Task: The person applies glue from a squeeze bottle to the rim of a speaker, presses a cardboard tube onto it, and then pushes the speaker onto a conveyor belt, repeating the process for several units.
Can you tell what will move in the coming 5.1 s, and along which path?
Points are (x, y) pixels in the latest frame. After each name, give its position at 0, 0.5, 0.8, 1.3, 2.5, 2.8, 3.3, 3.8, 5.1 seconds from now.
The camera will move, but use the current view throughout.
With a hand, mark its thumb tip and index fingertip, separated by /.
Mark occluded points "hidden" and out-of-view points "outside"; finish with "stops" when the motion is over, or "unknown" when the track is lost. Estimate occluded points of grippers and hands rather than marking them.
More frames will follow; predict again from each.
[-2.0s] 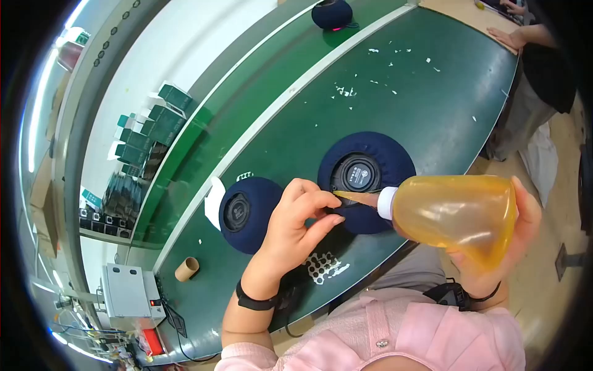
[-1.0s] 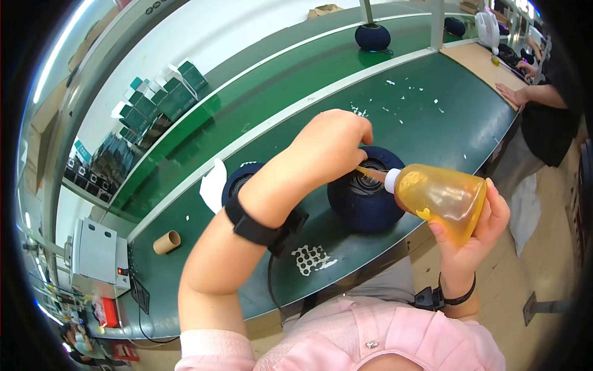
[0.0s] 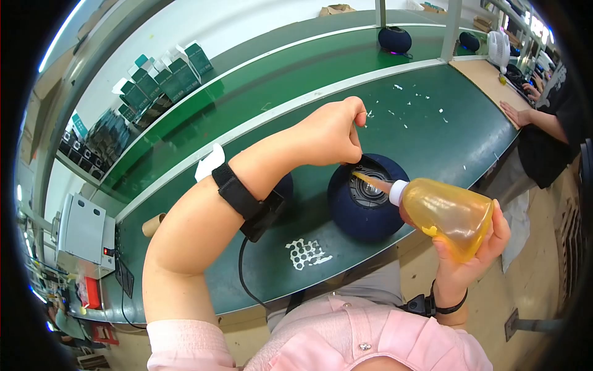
squeeze bottle of amber glue: (439, 210) (418, 229) (432, 217) (435, 214) (421, 236) (421, 235) (400, 243) (429, 242) (430, 240)
left hand: (351, 151)/(354, 127) (350, 152)/(350, 128) (347, 154)/(347, 131) (348, 166)/(342, 143) (362, 155)/(363, 131) (354, 159)/(352, 134) (352, 160)/(348, 134) (351, 165)/(342, 142) (359, 152)/(360, 129)
right hand: (430, 240)/(497, 203) (421, 249)/(445, 217) (425, 243)/(481, 205) (421, 243)/(491, 216) (419, 255)/(479, 241) (445, 269)/(479, 239) (422, 276)/(424, 244) (425, 267)/(473, 234) (416, 259)/(481, 231)

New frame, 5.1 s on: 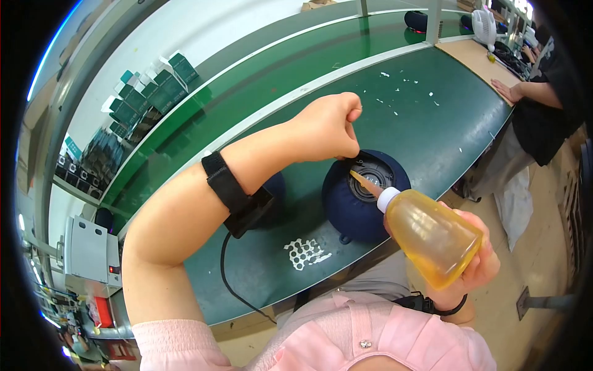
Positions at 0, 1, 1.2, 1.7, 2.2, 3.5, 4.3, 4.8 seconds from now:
squeeze bottle of amber glue: (427, 231) (424, 222) (439, 215) (439, 211) (431, 221) (464, 170) (550, 109) (474, 170)
round navy fabric speaker: (366, 196) (369, 189) (370, 189) (368, 190) (366, 191) (363, 213) (427, 109) (439, 58)
left hand: (346, 145)/(344, 121) (340, 149)/(329, 125) (340, 151)/(333, 127) (338, 150)/(330, 127) (374, 147)/(388, 134) (311, 225)/(295, 204) (427, 128)/(391, 93) (311, 258)/(311, 250)
right hand: (415, 251)/(481, 218) (460, 252)/(449, 205) (430, 253)/(491, 213) (427, 241)/(494, 207) (450, 246)/(487, 215) (488, 181)/(476, 166) (557, 126)/(544, 106) (486, 178)/(457, 171)

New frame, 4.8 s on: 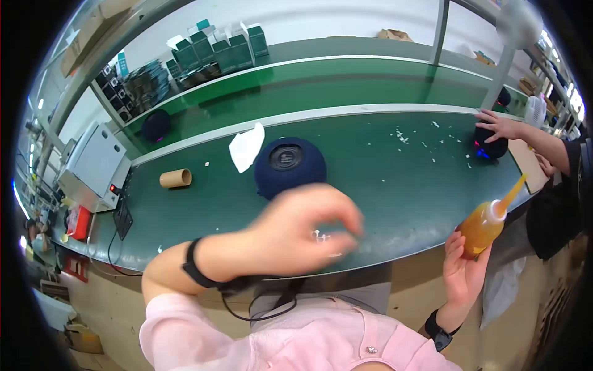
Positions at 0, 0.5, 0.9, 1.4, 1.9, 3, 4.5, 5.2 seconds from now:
squeeze bottle of amber glue: (483, 225) (422, 209) (405, 193) (404, 205) (348, 242) (367, 226) (362, 241) (371, 250)
round navy fabric speaker: (290, 170) (292, 174) (315, 204) (322, 208) (325, 207) (326, 203) (345, 205) (346, 206)
left hand: (347, 238)/(351, 231) (284, 142)/(290, 135) (288, 163)/(287, 148) (294, 172)/(287, 159) (293, 177)/(284, 165) (298, 183)/(290, 171) (320, 171)/(317, 149) (322, 173)/(316, 151)
right hand: (490, 236)/(469, 222) (441, 216)/(415, 206) (436, 199)/(414, 184) (420, 221)/(448, 195) (393, 274)/(381, 229) (367, 265)/(422, 238) (411, 274)/(390, 232) (420, 283)/(403, 241)

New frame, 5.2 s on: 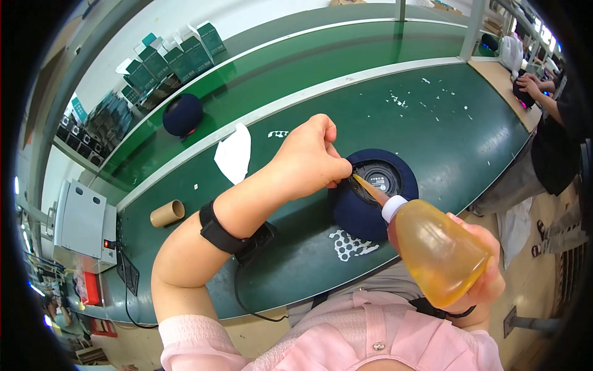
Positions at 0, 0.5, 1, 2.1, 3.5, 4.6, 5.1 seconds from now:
squeeze bottle of amber glue: (432, 247) (444, 227) (440, 233) (431, 237) (441, 231) (448, 223) (457, 213)
round navy fabric speaker: (372, 195) (373, 194) (374, 195) (379, 186) (377, 192) (383, 182) hidden
left hand: (341, 166)/(328, 142) (342, 167)/(330, 144) (383, 153)/(395, 142) (351, 157)/(333, 133) (359, 142)/(359, 117) (352, 154)/(339, 130) unknown
right hand: (489, 269)/(462, 228) (480, 260)/(472, 217) (500, 247)/(469, 221) (474, 267)/(460, 219) (476, 250)/(466, 214) (452, 256)/(483, 209) (444, 248)/(508, 212)

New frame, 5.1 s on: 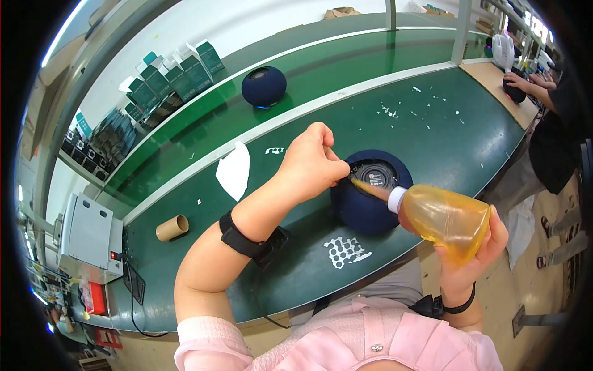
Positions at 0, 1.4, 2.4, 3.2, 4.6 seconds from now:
squeeze bottle of amber glue: (439, 216) (444, 162) (475, 204) (488, 196) (475, 164)
round navy fabric speaker: hidden (376, 194) (376, 194) (385, 180) (473, 71)
round navy fabric speaker: (264, 86) (264, 86) (264, 86) (264, 86) (341, 63)
right hand: (428, 251)/(491, 212) (469, 169)/(444, 157) (480, 204)/(453, 202) (497, 192)/(470, 190) (482, 165)/(463, 157)

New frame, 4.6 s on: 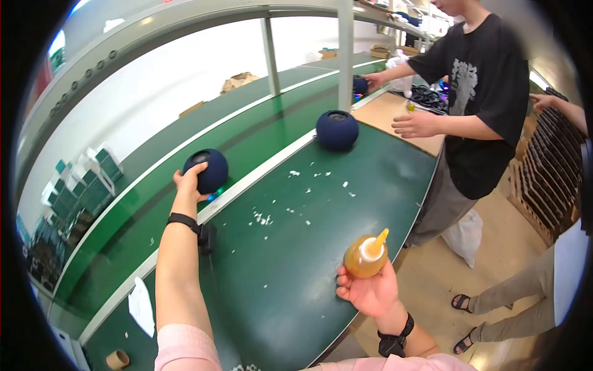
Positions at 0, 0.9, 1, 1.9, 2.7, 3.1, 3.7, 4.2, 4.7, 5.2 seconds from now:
squeeze bottle of amber glue: (367, 255) (363, 266) (360, 265) (368, 261) (363, 264) (367, 263) (370, 262) (366, 261) (364, 263) (360, 264)
round navy fabric speaker: (207, 172) (230, 331) stops
brown cardboard tube: (118, 360) (118, 360) (118, 360) (118, 360) (173, 330) (193, 324) (199, 325) (201, 324) (177, 324) (132, 338)
left hand: (205, 163)/(180, 171) (213, 362)/(195, 335) (202, 354)/(183, 328) (116, 333)/(107, 315) (193, 354)/(143, 300) (212, 342)/(169, 299) (220, 345)/(182, 304) (221, 345)/(184, 302) (191, 347)/(147, 294) (143, 346)/(111, 320)
right hand: (379, 250)/(348, 254) (379, 264)/(346, 266) (377, 264)/(344, 266) (380, 266)/(352, 256) (382, 262)/(354, 262) (383, 261)/(352, 261) (384, 261)/(352, 258) (382, 258)/(349, 256) (382, 258)/(350, 259) (380, 261)/(350, 261)

